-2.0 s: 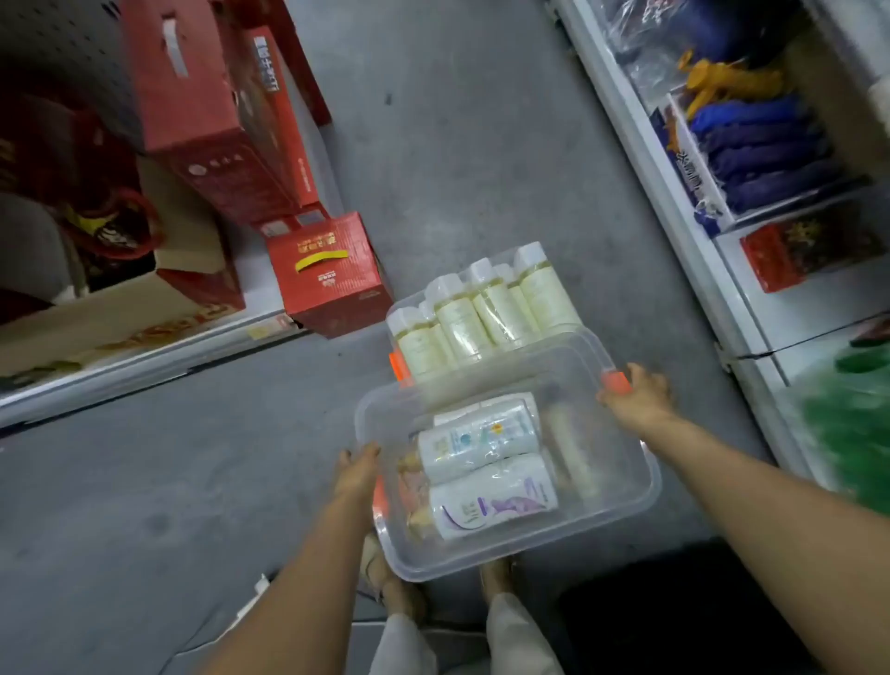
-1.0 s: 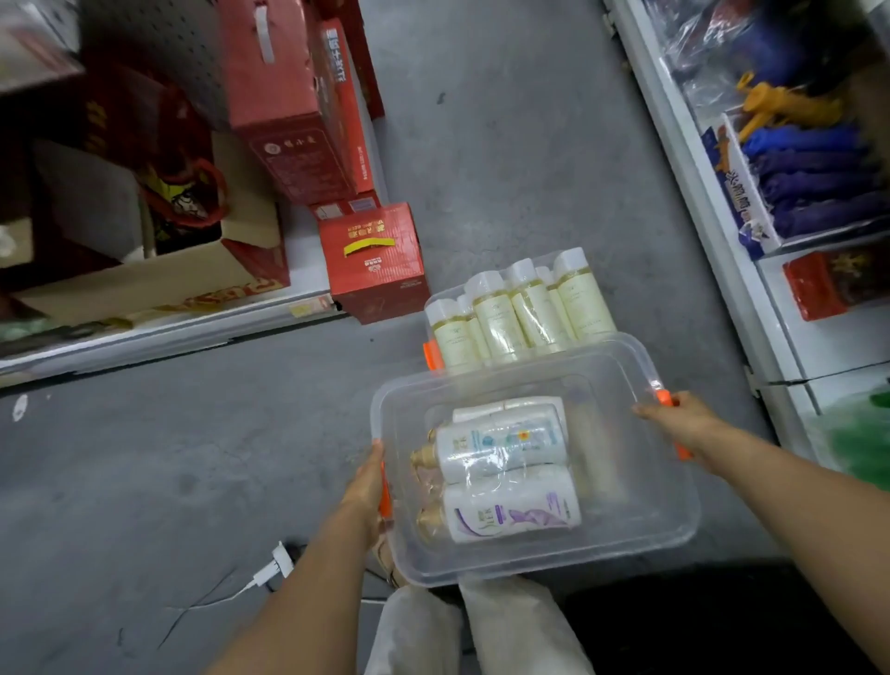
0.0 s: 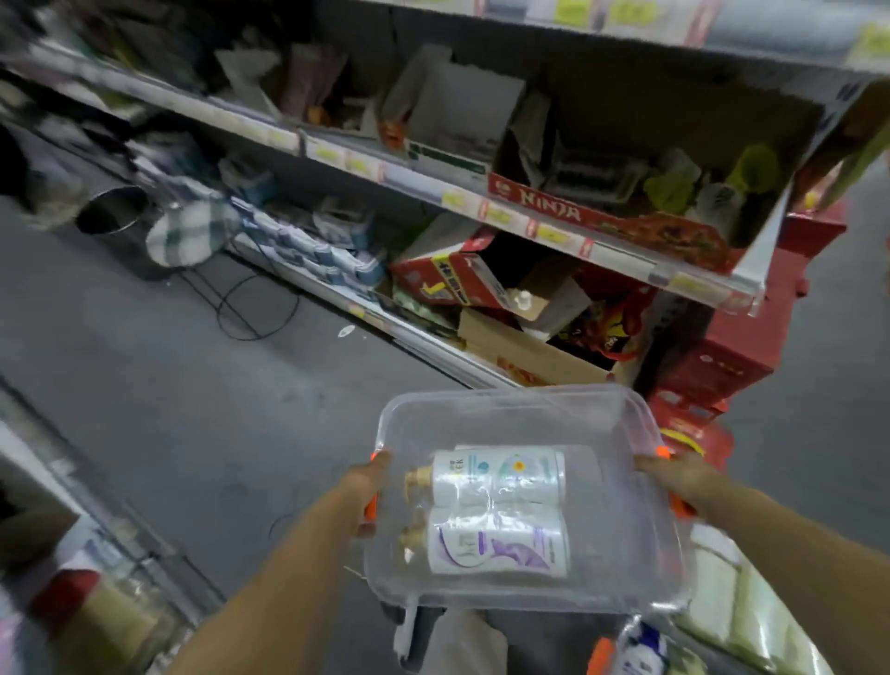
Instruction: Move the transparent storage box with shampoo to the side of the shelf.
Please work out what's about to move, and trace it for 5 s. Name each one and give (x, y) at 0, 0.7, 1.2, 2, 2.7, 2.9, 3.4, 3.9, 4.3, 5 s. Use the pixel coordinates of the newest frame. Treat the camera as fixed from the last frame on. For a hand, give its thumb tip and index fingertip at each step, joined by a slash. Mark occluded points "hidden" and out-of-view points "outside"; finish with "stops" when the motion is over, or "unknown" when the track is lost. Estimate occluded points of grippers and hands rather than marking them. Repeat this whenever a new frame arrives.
clear storage box with white Lux pump bottles: (526, 498) (347, 388) (313, 339) (307, 356) (333, 372) (335, 374) (325, 362) (338, 362) stops
left hand: (388, 446)/(389, 484) (144, 354)/(162, 377) (137, 288)/(143, 305) (200, 264)/(197, 270) (264, 298)/(260, 305) (268, 299)/(264, 310) (262, 291)/(260, 300) (249, 211)/(259, 219) (229, 143)/(237, 152) (373, 120)/(375, 131)
right hand: (631, 467)/(647, 482) (358, 293)/(380, 296) (309, 243)/(325, 248) (306, 295)/(300, 293) (337, 337)/(339, 342) (338, 338)/(343, 345) (329, 324)/(340, 330) (300, 242)/(303, 245) (261, 170)/(260, 168) (417, 192)/(427, 196)

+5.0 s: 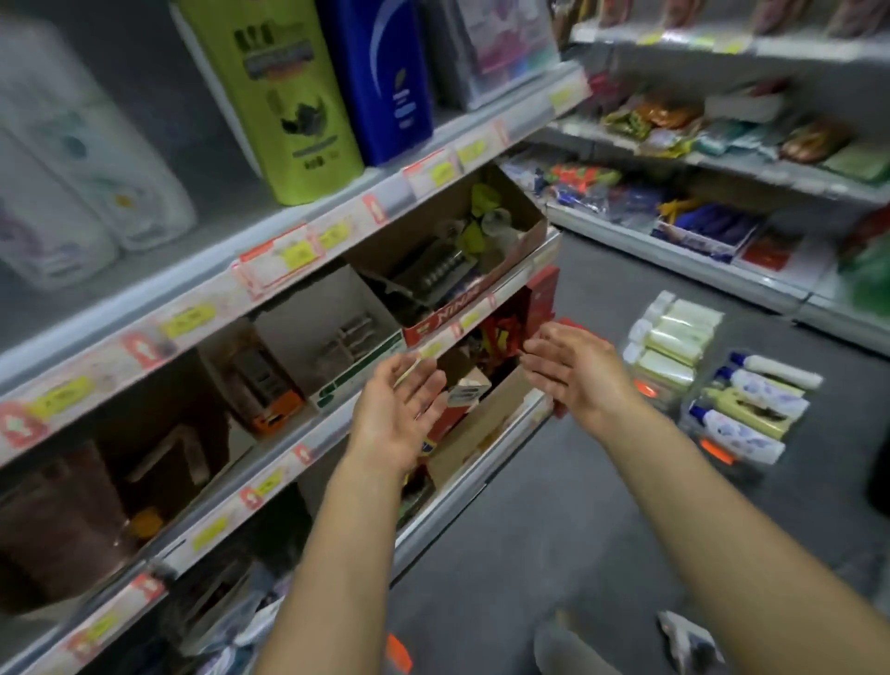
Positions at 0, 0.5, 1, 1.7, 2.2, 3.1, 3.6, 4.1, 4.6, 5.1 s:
clear storage box with white and yellow pump shampoo bottles: (748, 415) (748, 415) (748, 415) (748, 415) (748, 415) (746, 431) (746, 433) (749, 430) (767, 435) (768, 409)
left hand: (408, 355)/(422, 358) (597, 241)/(611, 245) (656, 200)/(669, 200) (687, 225)/(696, 227) (741, 323)/(751, 319) (701, 423)/(695, 447) (700, 419)/(720, 434) (720, 415)/(722, 431) (731, 403)/(731, 429) (721, 381)/(720, 416)
right hand: (546, 329)/(539, 329) (748, 230)/(740, 229) (768, 201)/(762, 201) (799, 211)/(793, 215) (811, 274)/(811, 275) (759, 351)/(768, 351) (756, 349)/(769, 368) (759, 354)/(768, 364) (782, 348)/(791, 372) (785, 314)/(803, 334)

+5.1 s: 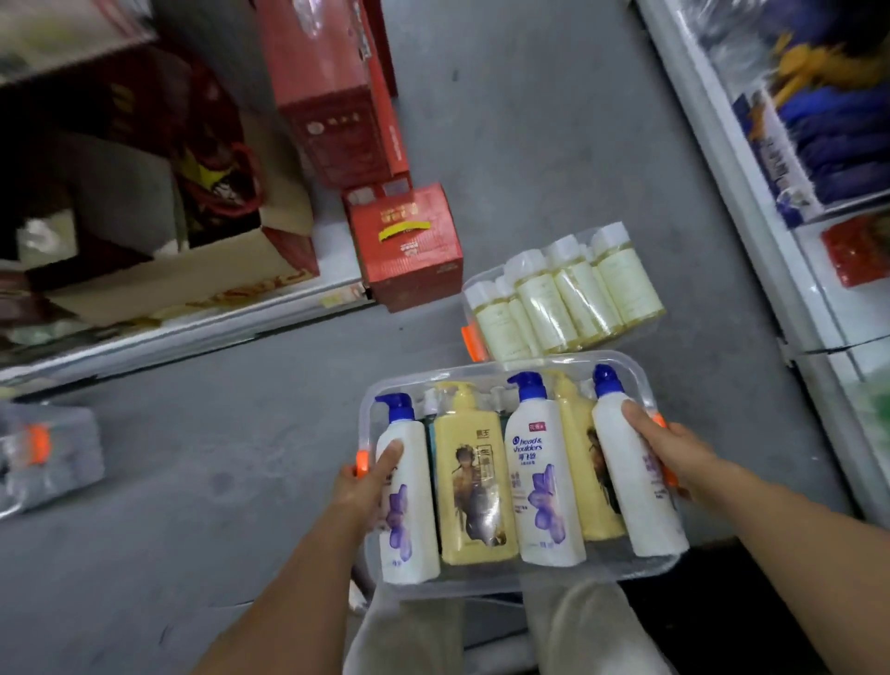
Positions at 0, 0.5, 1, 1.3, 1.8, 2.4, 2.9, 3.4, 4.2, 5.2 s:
clear storage box with white and yellow pump shampoo bottles: (517, 476) (287, 496) outside outside outside outside outside outside outside outside
left hand: (404, 440)/(383, 472) (115, 505)/(146, 550) outside outside outside outside outside outside outside outside
right hand: (616, 402)/(626, 441) (361, 373)/(413, 410) outside outside outside outside outside outside outside outside

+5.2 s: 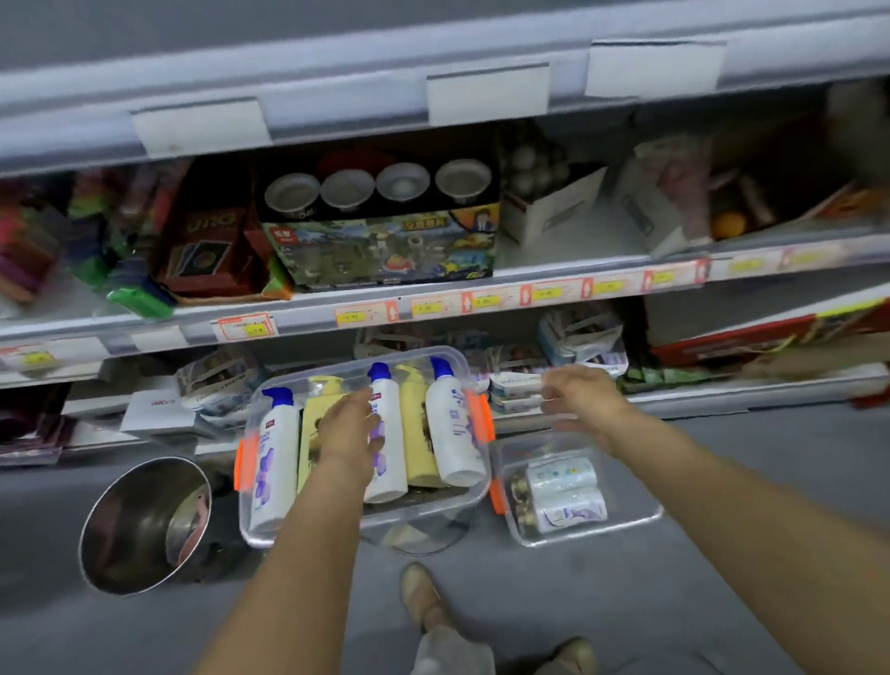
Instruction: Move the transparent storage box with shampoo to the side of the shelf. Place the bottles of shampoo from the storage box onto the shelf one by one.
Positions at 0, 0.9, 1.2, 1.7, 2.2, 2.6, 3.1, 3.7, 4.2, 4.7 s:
left hand: (369, 391)/(373, 396) outside outside outside outside outside outside outside outside outside
right hand: (542, 376)/(540, 382) outside outside outside outside outside outside outside outside outside

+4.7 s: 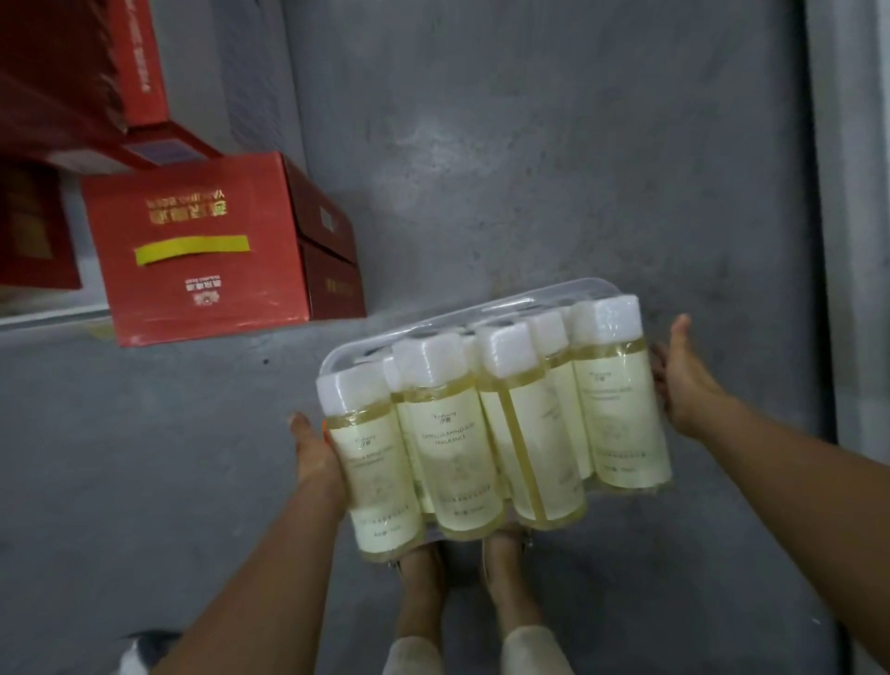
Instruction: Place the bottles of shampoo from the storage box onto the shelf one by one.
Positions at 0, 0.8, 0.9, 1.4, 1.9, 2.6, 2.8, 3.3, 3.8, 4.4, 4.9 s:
clear storage box with pale yellow shampoo bottles: (489, 418) (492, 418) (493, 418) (487, 490) outside outside outside outside outside outside outside
pale yellow shampoo bottle with white cap, label seam showing: (528, 426) (531, 427) (529, 427) (534, 523) outside hidden hidden hidden hidden hidden hidden
pale yellow shampoo bottle with white cap: (449, 437) (450, 436) (449, 436) (421, 530) hidden hidden hidden hidden hidden hidden hidden
left hand: (296, 409)/(354, 420) (337, 393)/(372, 428) (335, 395)/(370, 430) (267, 452)/(327, 497) unknown
right hand: (677, 317)/(635, 342) (652, 308)/(601, 350) (649, 309)/(602, 350) (711, 367)/(632, 437) unknown

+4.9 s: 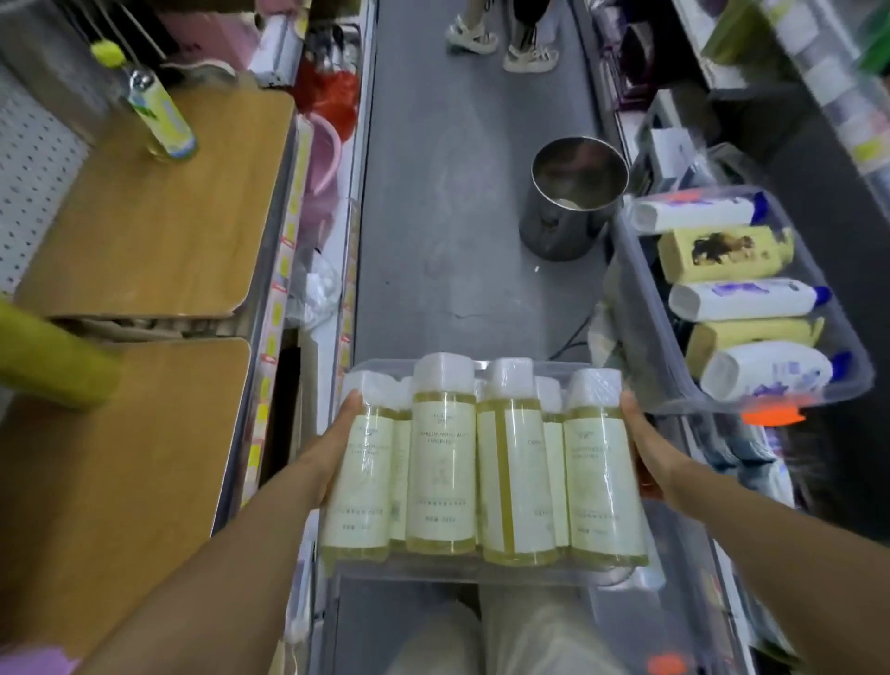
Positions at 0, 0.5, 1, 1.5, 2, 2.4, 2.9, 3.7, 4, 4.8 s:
clear storage box with pale yellow shampoo bottles: (483, 470) (476, 263) (486, 135) (552, 103) (596, 90) (601, 93) (604, 104) stops
pale yellow shampoo bottle with white cap, label seam showing: (516, 463) (499, 255) (507, 134) (569, 104) (611, 95) (613, 100) (614, 111) (621, 94) stops
pale yellow shampoo bottle with white cap: (442, 455) (444, 226) (466, 89) (542, 53) (597, 41) (606, 49) (609, 63) (613, 56) stops
left hand: (363, 390)/(380, 440) (384, 182)/(386, 241) (435, 42)/(424, 106) (518, 22)/(501, 68) (590, 7)/(558, 59) (603, 20)/(577, 55) (613, 27)/(582, 68) (614, 28)/(612, 24) (608, 60)/(596, 58) (610, 56)/(598, 59)
right hand: (618, 393)/(598, 456) (579, 186)/(558, 249) (589, 106)/(565, 136) (658, 76)/(617, 113) (700, 78)/(662, 112) (691, 94)/(655, 131) (689, 104)/(650, 145) (675, 109)/(663, 137) (662, 82)/(676, 100) (602, 75)/(628, 113)

